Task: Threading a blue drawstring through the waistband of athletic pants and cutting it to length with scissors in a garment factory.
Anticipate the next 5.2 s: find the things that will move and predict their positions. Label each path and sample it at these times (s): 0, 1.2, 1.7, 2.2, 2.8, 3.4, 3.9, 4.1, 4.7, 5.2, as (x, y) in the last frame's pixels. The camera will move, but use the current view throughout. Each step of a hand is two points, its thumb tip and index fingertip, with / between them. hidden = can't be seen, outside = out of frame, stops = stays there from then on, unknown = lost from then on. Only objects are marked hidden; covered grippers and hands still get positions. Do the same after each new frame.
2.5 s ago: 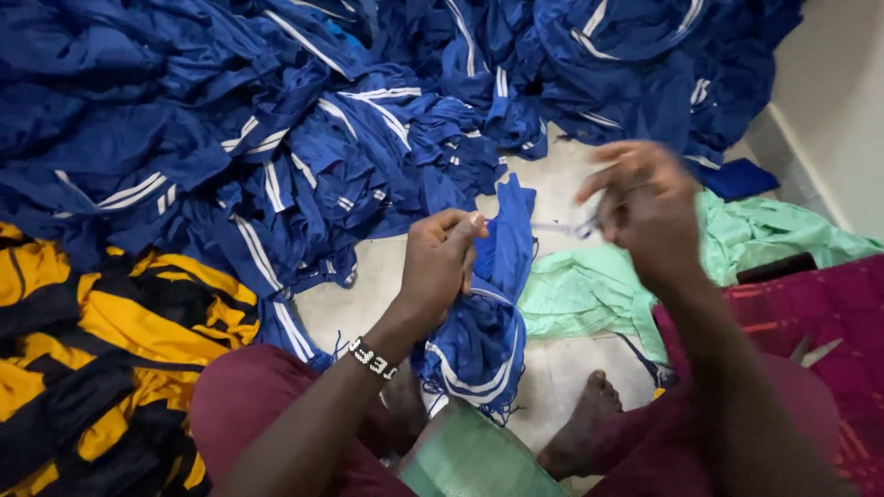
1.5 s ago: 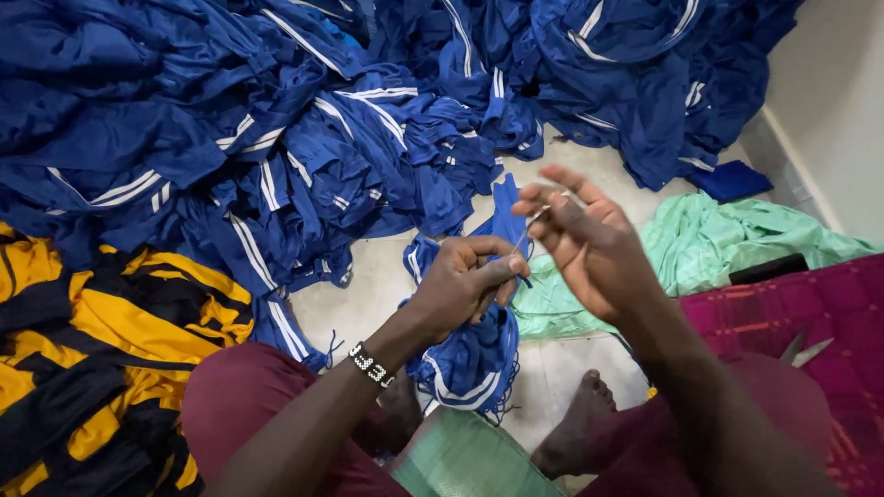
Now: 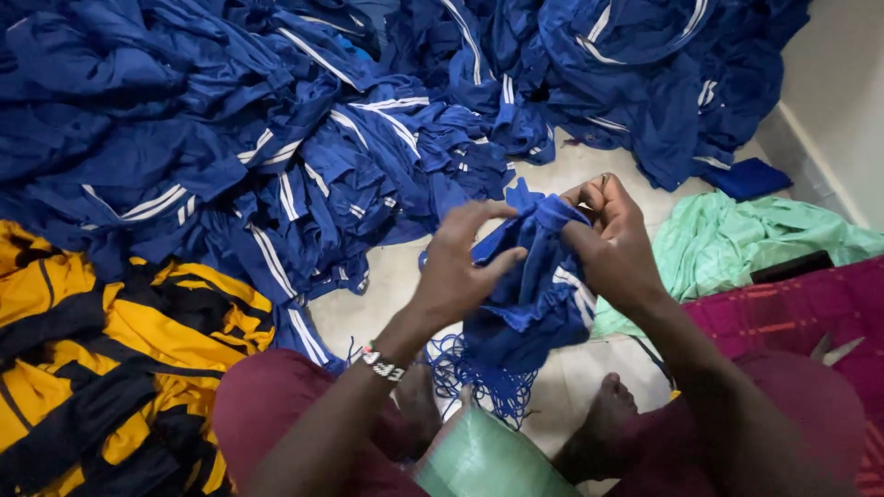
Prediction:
blue athletic pants with white stripes: (528, 290) (530, 279) (527, 303) (450, 447) (588, 416) (600, 398) stops
large scissors with blue-wrapped handle: (831, 353) (831, 353) (831, 353) (831, 353) (807, 393) (824, 401) (665, 440) (589, 459) (531, 443) (796, 397)
blue drawstring cord: (477, 380) (477, 380) (477, 380) hidden hidden (514, 295) (494, 372) (472, 371) (479, 391) (490, 418)
left hand: (519, 252)/(514, 215) (502, 195)/(492, 200) (307, 161)/(298, 182) (388, 177)/(395, 174) (591, 223)/(582, 243) (547, 308)/(549, 324) (491, 386)/(494, 417) (453, 393)/(461, 433) (464, 401)/(462, 444) (472, 410)/(479, 452)
right hand: (563, 230)/(593, 215) (604, 238)/(638, 210) (722, 403)/(717, 372) unknown

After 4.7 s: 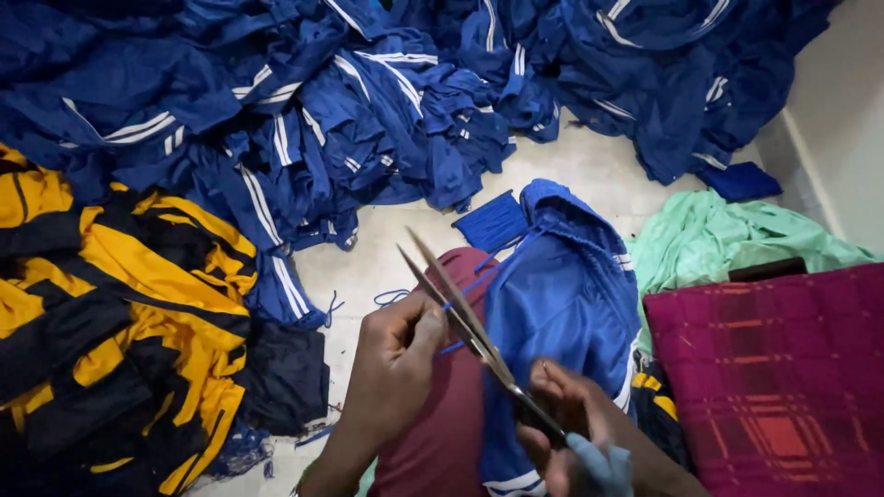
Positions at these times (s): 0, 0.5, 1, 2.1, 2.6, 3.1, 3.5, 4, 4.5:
blue athletic pants with white stripes: (559, 324) (559, 324) (559, 324) (572, 341) hidden hidden hidden hidden hidden
large scissors with blue-wrapped handle: (495, 366) (734, 358) (773, 457) hidden hidden hidden hidden hidden hidden
blue drawstring cord: (453, 324) (460, 348) (481, 342) (514, 402) (439, 402) (440, 357) (465, 361) (485, 315) (474, 304)
thin metal threading needle: hidden hidden hidden hidden hidden hidden (590, 141) (581, 186) (516, 168)
left hand: (438, 311)/(433, 346) (445, 321)/(447, 357) (481, 337)/(480, 372) (612, 249)/(620, 217) unknown
right hand: (533, 421)/(555, 402) (702, 393)/(731, 388) (763, 422)/(777, 402) (518, 381)/(547, 407) (543, 291)/(565, 309) (519, 244)/(550, 257) (556, 145)/(554, 160) (622, 143)/(623, 151) (580, 151)/(574, 145)

